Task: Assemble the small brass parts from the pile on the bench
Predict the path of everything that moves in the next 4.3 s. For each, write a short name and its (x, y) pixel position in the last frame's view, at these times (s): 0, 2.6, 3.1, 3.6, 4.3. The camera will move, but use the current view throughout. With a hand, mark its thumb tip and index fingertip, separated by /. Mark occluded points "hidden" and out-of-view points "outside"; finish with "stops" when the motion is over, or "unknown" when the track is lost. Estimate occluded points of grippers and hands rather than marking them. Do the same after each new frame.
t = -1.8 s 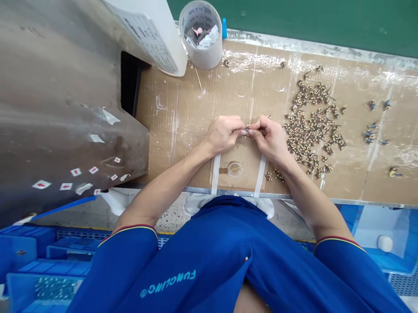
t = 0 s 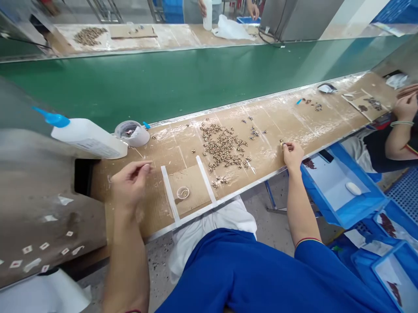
wooden toothpick: hidden hidden (201, 189) (182, 194) (183, 192)
right hand: (284, 146)/(282, 146) (247, 155)/(246, 156) (201, 189)/(204, 188) (182, 193)/(181, 196) (182, 187)/(184, 192)

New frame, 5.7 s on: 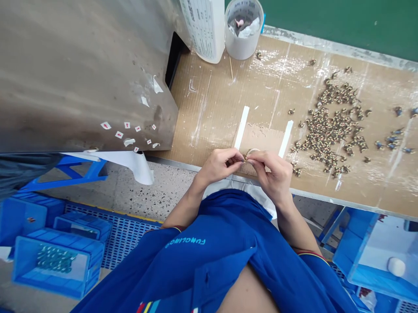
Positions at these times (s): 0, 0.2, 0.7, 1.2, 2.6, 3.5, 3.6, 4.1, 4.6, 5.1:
wooden toothpick: (247, 158) (247, 158) (258, 157) hidden hidden hidden hidden hidden hidden hidden
small blue-grey insert: (244, 161) (244, 161) (242, 160) (240, 160) (272, 114) (271, 120) (270, 121) (268, 123) (272, 115) (270, 120)
small brass bell: hidden hidden hidden (290, 146) (279, 107) (276, 115) (275, 116) (273, 118) (279, 111) (274, 118)
left hand: (242, 164)/(241, 165) (242, 163)/(241, 165) (241, 163)/(240, 165) (240, 161)/(238, 163) (268, 115)/(269, 119) (272, 121)/(267, 124) (271, 121)/(266, 124) (267, 122)/(263, 126) (273, 116)/(268, 120) (269, 120)/(263, 126)
right hand: (249, 159)/(244, 163) (249, 158)/(243, 161) (262, 157)/(258, 155) (294, 148)/(286, 149) (277, 105)/(277, 110) (272, 117)/(277, 121) (272, 117)/(278, 122) (268, 119)/(274, 124) (280, 108)/(278, 115) (268, 117)/(275, 123)

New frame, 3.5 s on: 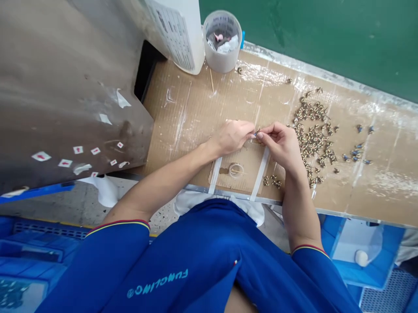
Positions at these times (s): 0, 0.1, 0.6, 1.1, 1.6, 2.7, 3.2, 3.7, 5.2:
small blue-grey insert: (253, 135) (252, 136) (250, 138) (253, 131) (251, 136) (359, 158) (368, 163) stops
small brass bell: (257, 132) (256, 134) (253, 135) (259, 129) (255, 134) (361, 160) (366, 163) stops
right hand: (253, 134)/(258, 137) (252, 134)/(259, 138) (248, 137)/(255, 140) (259, 128)/(258, 132) (249, 134)/(256, 139) (357, 161)/(354, 159) (360, 169)/(359, 167) (356, 174)/(361, 174) (283, 170)/(279, 167)

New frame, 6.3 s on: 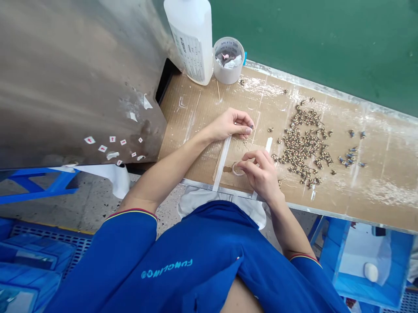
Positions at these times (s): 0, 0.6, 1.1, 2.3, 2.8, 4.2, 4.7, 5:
wooden toothpick: (239, 166) (262, 141) (261, 134) (268, 140) (259, 144) hidden hidden hidden
small blue-grey insert: (252, 129) (252, 137) (253, 138) (252, 136) (252, 137) (253, 132) (258, 131) (257, 132)
left hand: (257, 134)/(252, 130) (253, 139)/(251, 136) (250, 140)/(251, 139) (250, 140)/(249, 139) (250, 139)/(249, 138) (252, 135)/(249, 134) (258, 133)/(253, 133) (257, 132)/(252, 135)
right hand: (244, 163)/(237, 169) (273, 138)/(268, 141) (272, 131)/(267, 133) (273, 142)/(268, 144) (260, 152)/(257, 144) (265, 134)/(262, 136) (260, 127)/(261, 129) (257, 129)/(260, 131)

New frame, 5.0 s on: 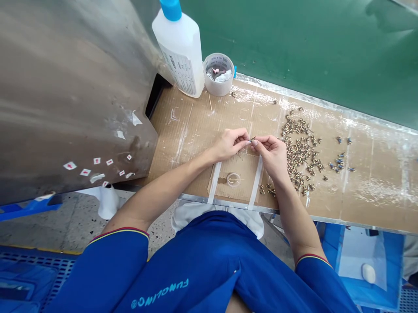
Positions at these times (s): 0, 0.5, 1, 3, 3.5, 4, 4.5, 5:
small blue-grey insert: (250, 143) (247, 144) (249, 143) (345, 171) hidden hidden hidden hidden
small brass bell: (253, 140) (251, 142) (253, 142) (347, 171) hidden hidden hidden hidden
small blue-grey insert: hidden hidden hidden hidden hidden (196, 200) (250, 136) (248, 138)
right hand: (249, 141)/(252, 142) (246, 145)/(251, 147) (251, 141)/(252, 144) (354, 168)/(349, 171) (353, 171)/(349, 172) (365, 177)/(355, 177) (243, 187)/(241, 178) (238, 180)/(233, 181)

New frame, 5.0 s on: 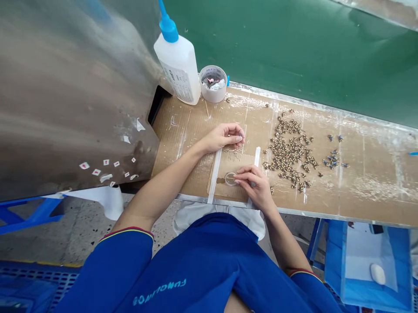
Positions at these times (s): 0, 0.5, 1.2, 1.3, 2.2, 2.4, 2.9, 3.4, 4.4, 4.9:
wooden toothpick: (233, 177) (233, 177) (237, 169) (246, 161) (250, 145) (250, 145) (249, 146) (238, 175) hidden hidden
small blue-grey insert: (243, 139) (244, 137) (246, 144) (246, 143) (246, 148) (247, 148) (246, 149) (246, 149) (242, 147) (243, 146)
left hand: (248, 142)/(242, 139) (244, 138)/(244, 139) (244, 146)/(247, 145) (244, 148)/(248, 147) (242, 150)/(249, 151) (243, 150)/(248, 151) (243, 151)/(247, 152) (242, 151)/(248, 152) (240, 148)/(244, 149) (241, 146)/(245, 148)
right hand: (235, 179)/(231, 180) (233, 174)/(230, 179) (238, 168)/(237, 173) (249, 157)/(248, 162) (254, 141)/(252, 145) (253, 142)/(251, 146) (251, 143)/(250, 148) (242, 174)/(240, 177) (269, 137)/(266, 138) (268, 133)/(265, 136)

